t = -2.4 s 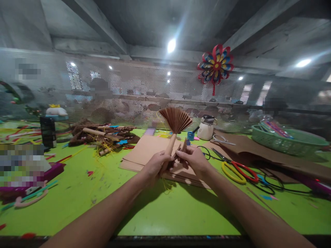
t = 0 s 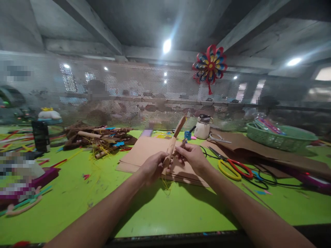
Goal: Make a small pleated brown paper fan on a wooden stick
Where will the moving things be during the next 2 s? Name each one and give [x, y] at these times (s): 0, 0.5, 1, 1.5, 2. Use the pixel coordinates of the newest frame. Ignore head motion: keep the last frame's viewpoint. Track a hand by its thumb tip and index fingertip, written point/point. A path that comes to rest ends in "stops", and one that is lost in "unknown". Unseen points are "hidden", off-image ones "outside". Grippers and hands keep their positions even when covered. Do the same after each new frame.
pleated brown paper fan on a stick: [174, 138] [175, 135] [179, 138] [179, 136] [180, 131]
short brown stick: [182, 147] [181, 148] [167, 150] [169, 146] [168, 144]
left hand: [170, 157]/[174, 159] [176, 159]/[177, 158] [177, 159]/[176, 164] [175, 155]/[177, 160] [168, 153]/[178, 152]
right hand: [177, 148]/[177, 155] [175, 150]/[175, 155] [174, 151]/[176, 159] [178, 148]/[176, 153] [184, 139]/[180, 146]

